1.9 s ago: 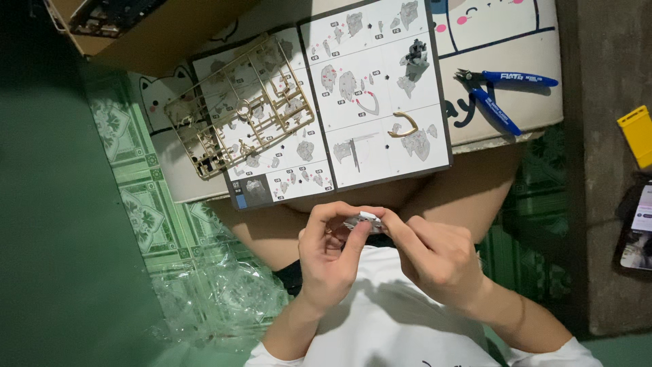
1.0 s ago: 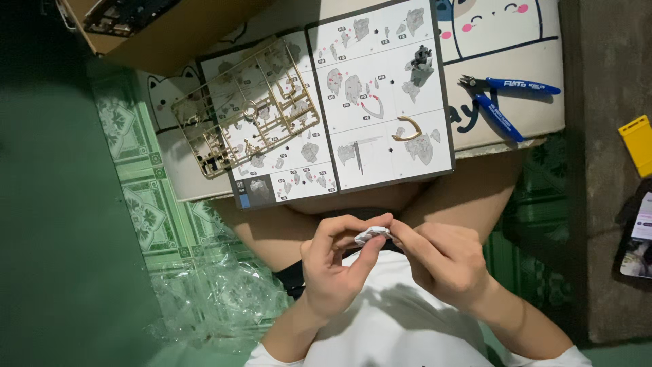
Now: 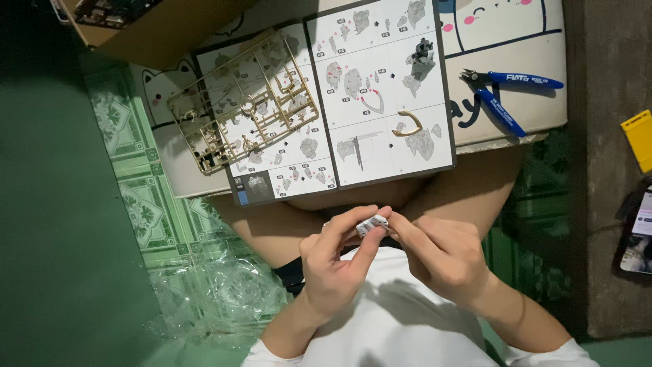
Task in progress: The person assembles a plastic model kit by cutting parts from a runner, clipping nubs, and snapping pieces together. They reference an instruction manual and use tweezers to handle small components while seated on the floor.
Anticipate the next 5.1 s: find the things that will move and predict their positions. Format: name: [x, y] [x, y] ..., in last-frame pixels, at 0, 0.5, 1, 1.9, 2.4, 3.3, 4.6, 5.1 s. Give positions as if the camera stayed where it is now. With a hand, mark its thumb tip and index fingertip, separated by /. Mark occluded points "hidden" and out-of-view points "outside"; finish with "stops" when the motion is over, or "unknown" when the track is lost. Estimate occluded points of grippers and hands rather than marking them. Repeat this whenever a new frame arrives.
white and gray model armor piece: [372, 224] [374, 223] [369, 214] [368, 226] [368, 231] [366, 239] [356, 216] [356, 176]
curved metal tweezers: hidden hidden hidden [401, 229] [410, 224] [395, 242] hidden hidden
left hand: [380, 230]/[372, 211] [376, 227]/[375, 211] [371, 218]/[370, 202] [355, 230]/[361, 215] [372, 248]/[362, 226] [380, 248]/[361, 231] [380, 220]/[372, 201] [378, 183]/[369, 160]
right hand: [399, 228]/[391, 213] [404, 224]/[391, 209] [396, 218]/[386, 204] [375, 244]/[380, 217] [383, 241]/[381, 218] [409, 245]/[395, 236] [386, 209]/[367, 219] [383, 165]/[369, 182]

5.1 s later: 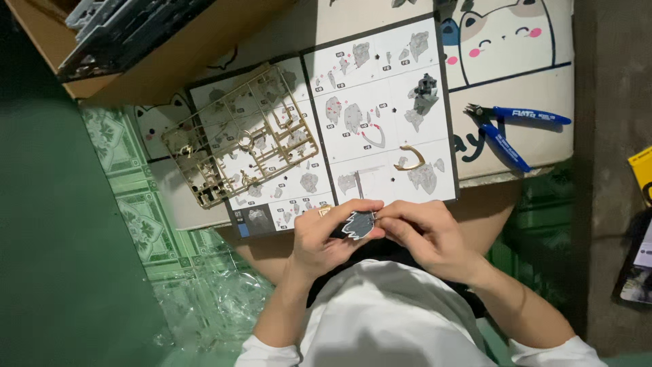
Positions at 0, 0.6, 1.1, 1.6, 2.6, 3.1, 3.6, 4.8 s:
white and gray model armor piece: [359, 224] [327, 202] [354, 244] [360, 260] [373, 296] [369, 292] [363, 276] hidden
left hand: [380, 230]/[371, 209] [360, 210]/[346, 183] [372, 250]/[362, 238] [378, 287]/[387, 293] [378, 311]/[374, 288] [369, 301]/[368, 280] [379, 282]/[370, 260] [367, 310]/[373, 294]
right hand: [386, 213]/[371, 230] [405, 182]/[397, 174] [383, 245]/[373, 237] [387, 289]/[378, 296] [390, 304]/[394, 302] [384, 294]/[392, 294] [379, 278]/[377, 280] [392, 293]/[385, 296]

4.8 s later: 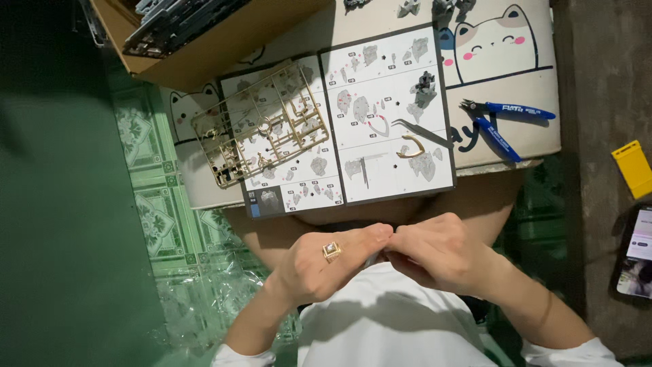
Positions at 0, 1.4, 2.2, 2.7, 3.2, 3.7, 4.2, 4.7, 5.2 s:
white and gray model armor piece: hidden hidden hidden hidden hidden [354, 159] [360, 191] [355, 198] [362, 196]
left hand: [371, 255]/[378, 234] [353, 161]/[361, 126] [372, 200]/[378, 193] [368, 220]/[386, 217] [358, 189]/[369, 183] [352, 165]/[357, 144] [365, 205]/[359, 172] [369, 218]/[355, 186] [368, 200]/[372, 192]
right hand: [394, 247]/[388, 250] [376, 153]/[374, 148] [388, 206]/[379, 196] [378, 205]/[372, 205] [364, 179]/[367, 181] [376, 161]/[370, 148] [367, 198]/[362, 188] [368, 211]/[362, 207] [372, 218]/[364, 217]

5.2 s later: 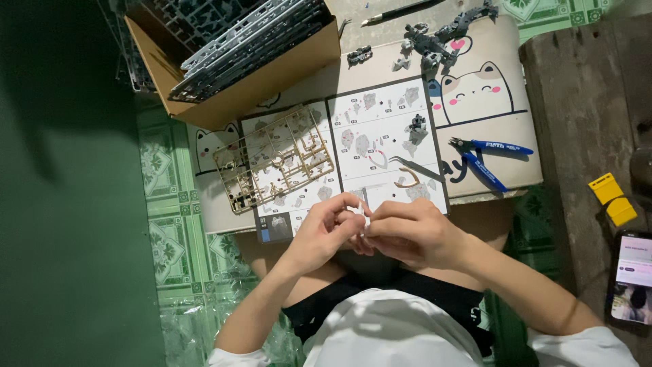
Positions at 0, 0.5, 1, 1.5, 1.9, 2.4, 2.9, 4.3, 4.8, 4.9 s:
white and gray model armor piece: [363, 217] hidden hidden hidden hidden [357, 169] [358, 183] [359, 155] [353, 172] [354, 172]
left hand: [368, 222]/[372, 215] [375, 224]/[379, 229] [378, 219]/[382, 226] [373, 191]/[376, 204] [367, 163]/[370, 173] [368, 178]/[360, 165] [370, 192]/[360, 174] [365, 168]/[354, 144] [360, 184]/[353, 164] [360, 186]/[354, 165]
right hand: [371, 237]/[364, 235] [370, 245]/[370, 247] [367, 237]/[368, 235] [369, 206]/[374, 204] [380, 181]/[379, 176] [372, 189]/[363, 182] [373, 196]/[365, 189] [388, 179]/[384, 175] [387, 276]/[376, 258] [378, 273]/[368, 248]

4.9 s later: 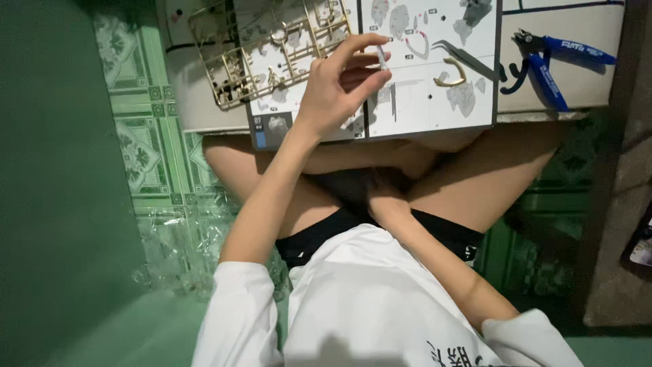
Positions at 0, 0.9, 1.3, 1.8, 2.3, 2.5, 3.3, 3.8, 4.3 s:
white and gray model armor piece: [382, 58] [373, 60] [373, 61] [366, 62] [363, 58] [364, 66] [383, 139] [391, 171] [401, 173]
tiny white plastic part: hidden hidden [397, 220] [424, 135] [417, 135] [414, 135] [401, 134] [406, 167] [411, 167]
left hand: [388, 80]/[384, 47] [379, 79]/[377, 50] [383, 77]/[378, 47] [373, 79]/[371, 42] [370, 77]/[369, 39] [372, 87]/[373, 47] [390, 156]/[394, 119] [395, 172]/[401, 160] [394, 173]/[404, 162]
right hand: [375, 201]/[368, 174] [373, 190]/[372, 188] [408, 218]/[399, 205] [426, 135]/[434, 120] [424, 77]/[418, 60] [420, 78]/[419, 60] [407, 146]/[409, 143] [403, 173]/[415, 165] [406, 174]/[418, 175]

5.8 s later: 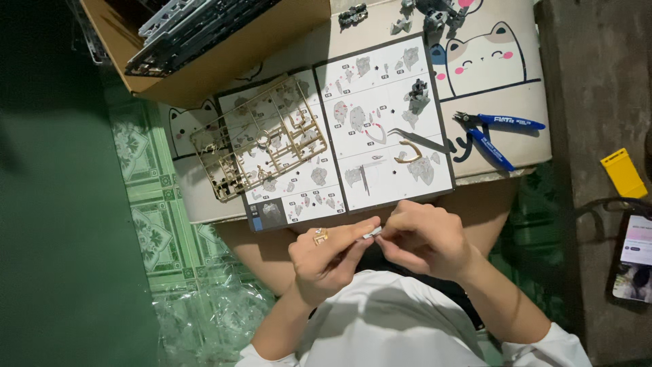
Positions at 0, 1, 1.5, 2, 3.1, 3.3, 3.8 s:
white and gray model armor piece: [371, 233] [370, 217] [366, 215] [364, 216] [368, 226] [367, 221] [358, 203]
left hand: [367, 238]/[369, 223] [363, 225]/[370, 215] [362, 222]/[365, 208] [361, 223]/[364, 210] [362, 234]/[366, 227] [363, 228]/[367, 220] [354, 207]/[358, 197]
right hand: [379, 236]/[388, 237] [376, 224]/[377, 224] [380, 217]/[377, 214] [377, 222]/[368, 218] [375, 228]/[371, 225] [370, 226]/[372, 223] [361, 208]/[368, 204]

